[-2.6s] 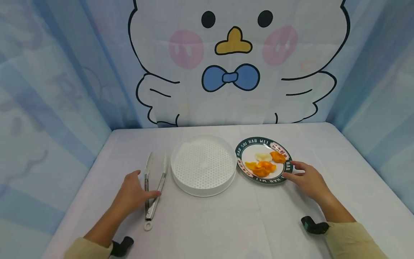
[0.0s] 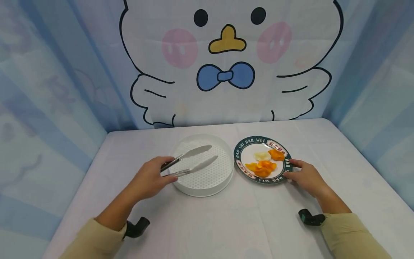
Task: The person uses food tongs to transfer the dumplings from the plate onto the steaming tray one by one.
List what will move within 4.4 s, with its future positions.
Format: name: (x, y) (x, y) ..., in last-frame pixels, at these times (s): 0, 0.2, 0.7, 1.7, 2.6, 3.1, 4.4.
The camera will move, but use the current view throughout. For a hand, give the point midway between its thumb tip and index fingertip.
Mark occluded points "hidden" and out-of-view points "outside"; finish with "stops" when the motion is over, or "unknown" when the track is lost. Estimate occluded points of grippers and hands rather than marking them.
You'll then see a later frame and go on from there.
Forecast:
metal tongs with white tips: (180, 165) (192, 165) (215, 164) (232, 166) (212, 150) (183, 147) (218, 160)
yellow dumpling: (251, 167) (251, 167) (251, 167) (257, 168) (240, 149) (210, 145) (206, 146)
left hand: (177, 167) (187, 167) (211, 164) (227, 166) (204, 152) (179, 149) (214, 161)

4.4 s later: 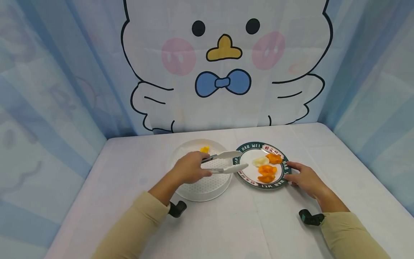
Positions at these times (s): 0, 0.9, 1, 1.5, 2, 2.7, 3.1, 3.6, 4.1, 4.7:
metal tongs with white tips: (216, 163) (240, 176) (240, 175) (236, 173) (218, 160) (190, 153) (187, 157) (187, 159) (190, 155) (224, 162)
orange crescent dumpling: (266, 179) (266, 179) (269, 179) (266, 176) (250, 156) (219, 146) (214, 150) (212, 153) stops
left hand: (212, 165) (234, 176) (235, 176) (231, 175) (213, 162) (187, 155) (184, 159) (184, 161) (188, 157) (220, 165)

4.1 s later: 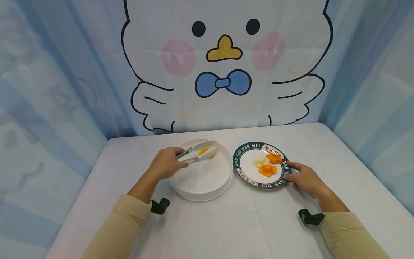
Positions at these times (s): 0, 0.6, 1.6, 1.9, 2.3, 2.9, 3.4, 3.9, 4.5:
metal tongs with white tips: (190, 155) (224, 162) (245, 168) (247, 170) (243, 171) (224, 160) (199, 156) (193, 161) (194, 163)
orange flower-shaped dumpling: (268, 170) (268, 170) (268, 170) (271, 172) (271, 173) (255, 158) (228, 150) (222, 157) (221, 159)
left hand: (188, 157) (220, 165) (240, 169) (241, 170) (238, 171) (219, 162) (196, 157) (190, 162) (191, 164)

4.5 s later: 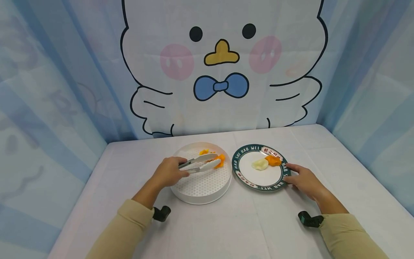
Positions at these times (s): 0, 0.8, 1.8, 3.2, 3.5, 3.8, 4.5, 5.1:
metal tongs with white tips: (193, 165) (210, 160) (239, 164) (230, 155) (214, 153) (202, 156) (193, 170) (197, 171)
pale cream dumpling: (260, 165) (260, 165) (260, 165) (257, 153) (242, 149) (231, 151) (222, 167) (221, 173)
left hand: (190, 167) (207, 163) (234, 166) (225, 158) (211, 155) (199, 159) (190, 172) (194, 173)

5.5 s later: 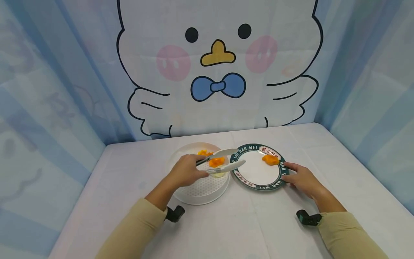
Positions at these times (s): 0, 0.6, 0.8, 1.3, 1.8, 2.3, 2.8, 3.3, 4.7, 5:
metal tongs with white tips: (213, 164) (238, 158) (241, 159) (248, 159) (248, 160) (238, 156) (212, 155) (192, 157) (170, 160) (170, 161)
orange flower-shaped dumpling: (270, 160) (270, 160) (270, 160) (270, 160) (272, 159) (265, 152) (239, 149) (219, 148) (190, 150) (190, 151)
left hand: (209, 166) (233, 159) (236, 160) (242, 161) (243, 161) (234, 157) (208, 158) (188, 159) (166, 163) (166, 164)

